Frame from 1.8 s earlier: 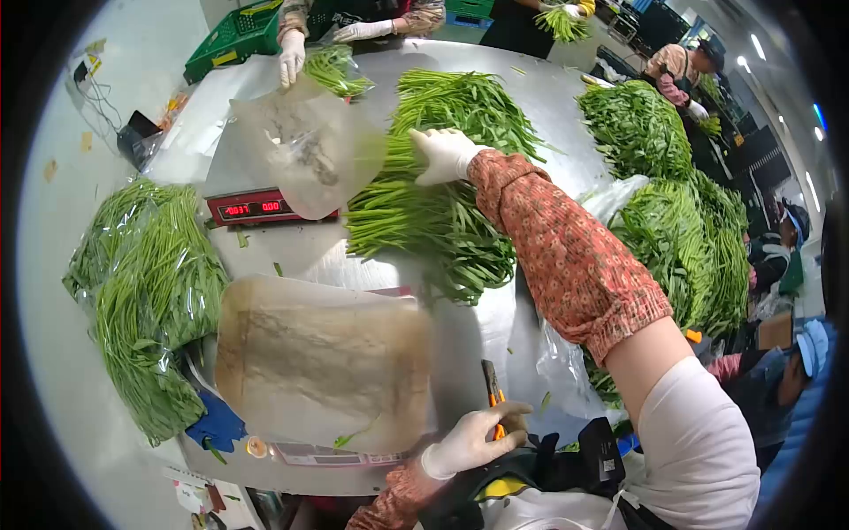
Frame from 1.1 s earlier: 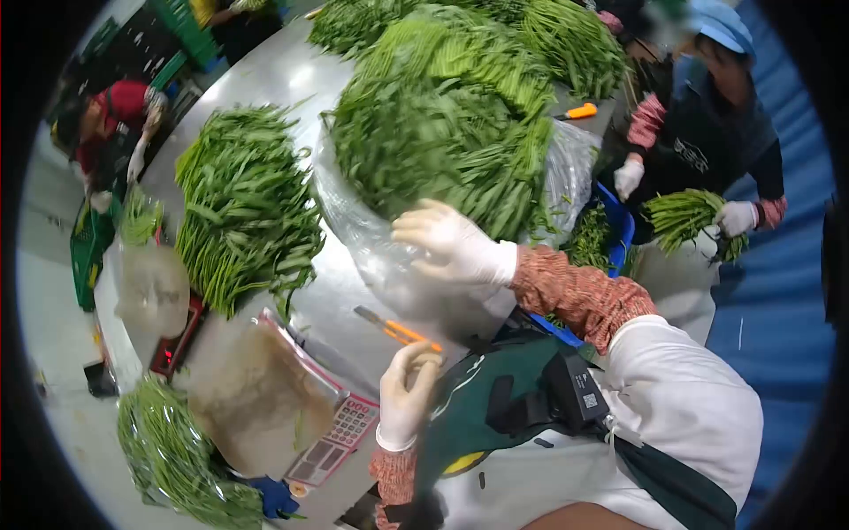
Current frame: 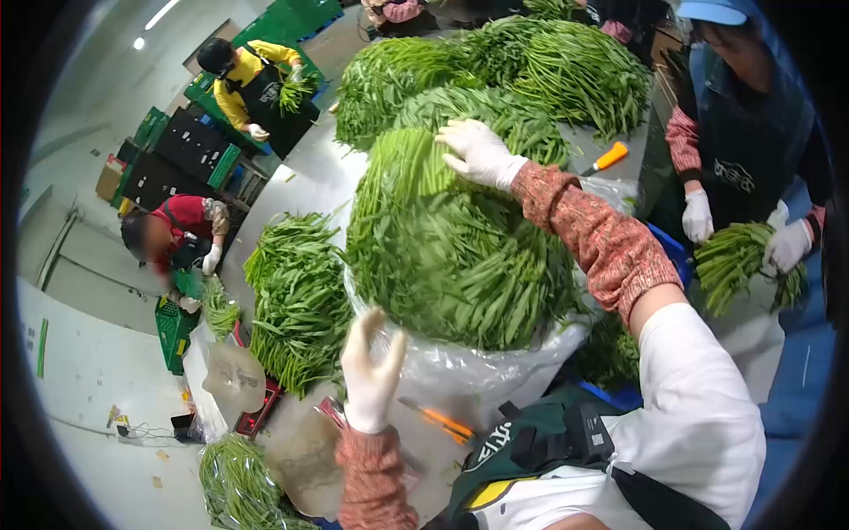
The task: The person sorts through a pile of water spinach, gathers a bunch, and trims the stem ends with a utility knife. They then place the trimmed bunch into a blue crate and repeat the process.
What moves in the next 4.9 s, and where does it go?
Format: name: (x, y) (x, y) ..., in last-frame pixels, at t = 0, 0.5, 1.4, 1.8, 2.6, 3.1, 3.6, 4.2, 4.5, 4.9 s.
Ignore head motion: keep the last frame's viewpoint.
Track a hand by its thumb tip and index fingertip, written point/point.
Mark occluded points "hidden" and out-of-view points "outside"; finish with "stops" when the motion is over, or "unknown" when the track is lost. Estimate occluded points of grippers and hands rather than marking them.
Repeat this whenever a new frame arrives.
orange utility knife: (440, 420) (440, 420) (440, 420) (440, 420) (440, 420) (475, 404) (578, 396) (625, 392) (637, 381) (646, 385)
thick bunch of water spinach: (391, 199) (402, 197) (357, 221) (395, 282) (345, 472) (354, 478) (488, 430) (547, 408) (551, 391) (549, 375)
left hand: (397, 335)/(377, 310) (418, 171)/(379, 150) (357, 184)/(355, 172) (404, 268)/(395, 225) (277, 516)/(264, 504) (288, 510)/(276, 496) (521, 425)/(521, 407) (572, 407)/(575, 396) (579, 379)/(573, 364) (568, 362)/(562, 349)
right hand: (446, 162)/(439, 141) (445, 164)/(438, 144) (434, 168)/(437, 133) (329, 237)/(305, 158) (429, 409)/(430, 393) (488, 417)/(484, 405) (574, 407)/(579, 391) (623, 399)/(629, 396) (633, 388)/(641, 383) (641, 388)/(647, 388)

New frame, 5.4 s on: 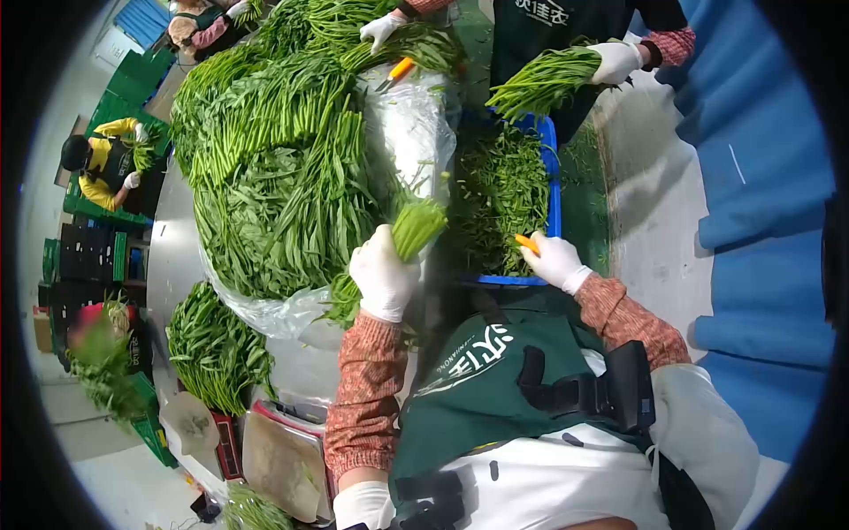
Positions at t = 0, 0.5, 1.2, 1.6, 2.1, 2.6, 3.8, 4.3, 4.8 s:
orange utility knife: (525, 242) (503, 236) (378, 343) (332, 363) stops
thick bunch of water spinach: (387, 262) (401, 294) (283, 507) (291, 489) (279, 444) hidden (242, 513) (232, 509) (222, 505)
small bunch of water spinach: hidden hidden hidden outside outside hidden (115, 382) (159, 354) (186, 337)
left hand: (408, 252)/(396, 240) (414, 276)/(409, 252) outside outside (247, 471)/(220, 462) unknown
right hand: (521, 249)/(533, 246) (496, 243)/(505, 239) (371, 356)/(358, 348) (323, 332)/(309, 323) (398, 137)/(422, 60) unknown

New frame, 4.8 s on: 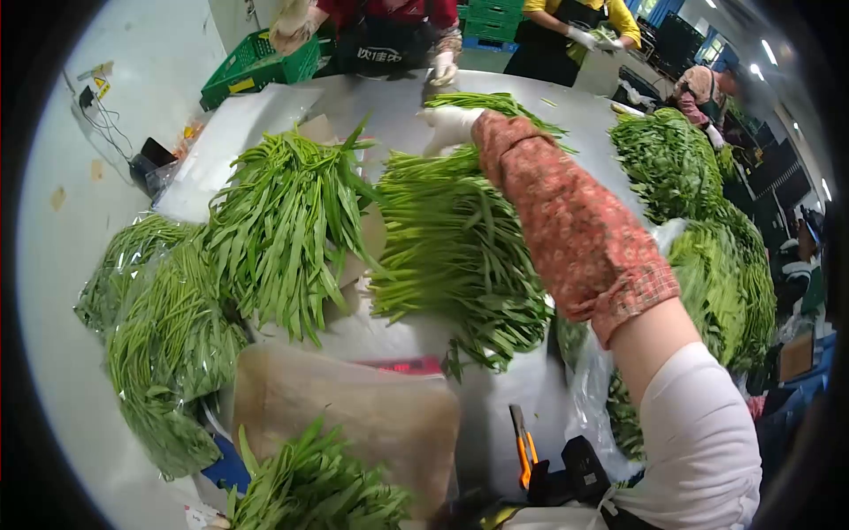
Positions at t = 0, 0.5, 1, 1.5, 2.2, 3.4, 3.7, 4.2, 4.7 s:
thick bunch of water spinach: outside outside (656, 523) (678, 515) (643, 491) (675, 526) outside outside outside

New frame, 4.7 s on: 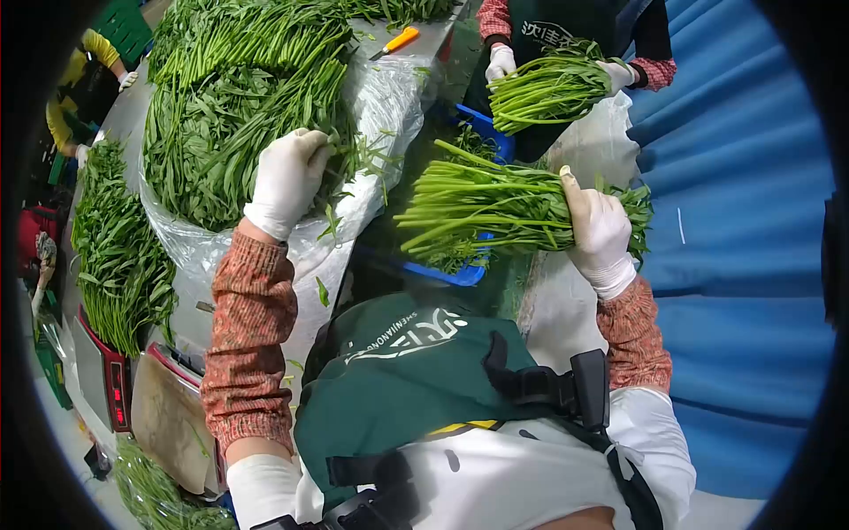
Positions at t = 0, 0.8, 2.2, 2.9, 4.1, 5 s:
thick bunch of water spinach: (517, 209) (507, 231) (505, 201) (481, 204) (467, 223) (501, 195)
left hand: (328, 150)/(328, 137) (453, 205)/(462, 188) (356, 151)/(355, 140) (415, 185)/(422, 162) (424, 207)/(431, 191) (359, 148)/(362, 126)
right hand: (572, 210)/(560, 170) (555, 224)/(533, 183) (567, 210)/(573, 153) (537, 218)/(550, 155) (515, 236)/(522, 170) (551, 216)/(574, 154)

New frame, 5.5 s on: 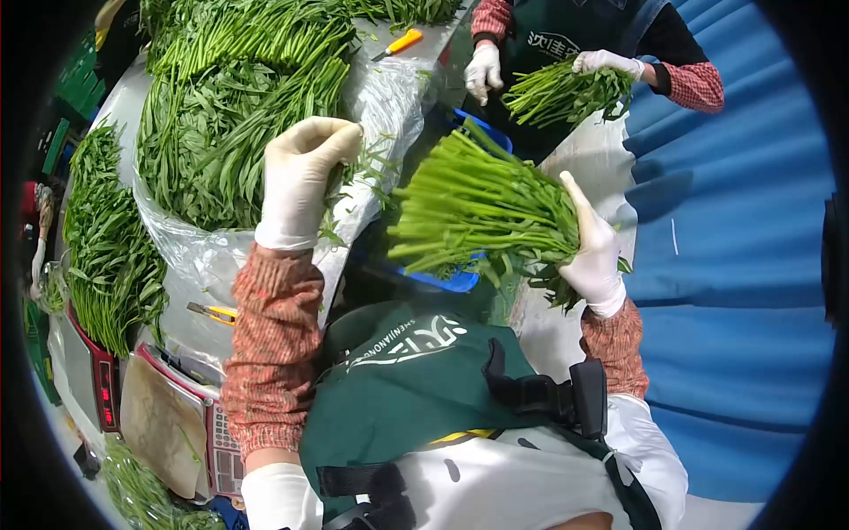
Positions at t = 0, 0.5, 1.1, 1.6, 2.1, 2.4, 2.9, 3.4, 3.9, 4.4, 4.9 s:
thick bunch of water spinach: (494, 216) (501, 196) (479, 212) (477, 219) (543, 198) (519, 224) (509, 230) (495, 246) (500, 234) (512, 216) (514, 206)
left hand: (366, 139)/(369, 141) (382, 182)/(371, 184) (441, 213)/(424, 184) (383, 175)/(388, 161) (345, 159)/(332, 130) (453, 180)/(460, 178) (446, 185)/(465, 196) (457, 241)/(476, 227) (419, 173)/(436, 179) (429, 178)/(434, 161) (450, 227)/(463, 205)
right hand: (542, 235)/(567, 172) (549, 225)/(577, 169) (519, 237)/(546, 176) (524, 243)/(545, 181) (570, 233)/(609, 183) (555, 249)/(584, 193) (546, 255)/(567, 202) (538, 262)/(554, 203) (540, 259)/(560, 200) (543, 242)/(567, 190) (535, 237)/(565, 185)

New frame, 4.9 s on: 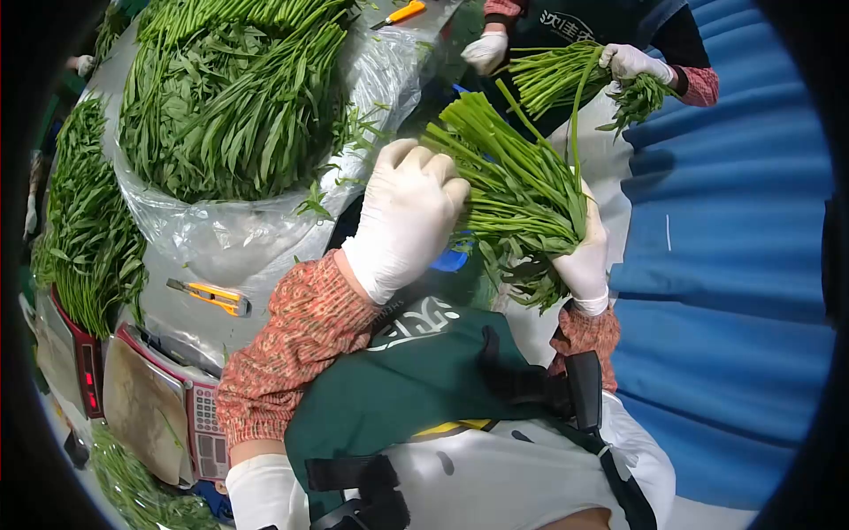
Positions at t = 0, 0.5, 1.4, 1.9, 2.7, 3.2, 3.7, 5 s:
thick bunch of water spinach: (517, 188) (501, 186) (498, 189) (519, 184) (530, 184) (518, 160) (548, 173) (521, 198)
left hand: (448, 206)/(463, 183) (463, 221)/(469, 197) (442, 205)/(451, 177) (366, 153)/(368, 146) (377, 137)/(374, 135) (494, 199)/(486, 194) (348, 105)/(365, 116) (483, 200)/(477, 179)
right hand: (537, 223)/(572, 171) (521, 225)/(558, 169) (522, 225)/(557, 170) (552, 224)/(590, 177) (560, 228)/(599, 182) (534, 210)/(583, 169) (558, 217)/(590, 186) (522, 245)/(523, 211)

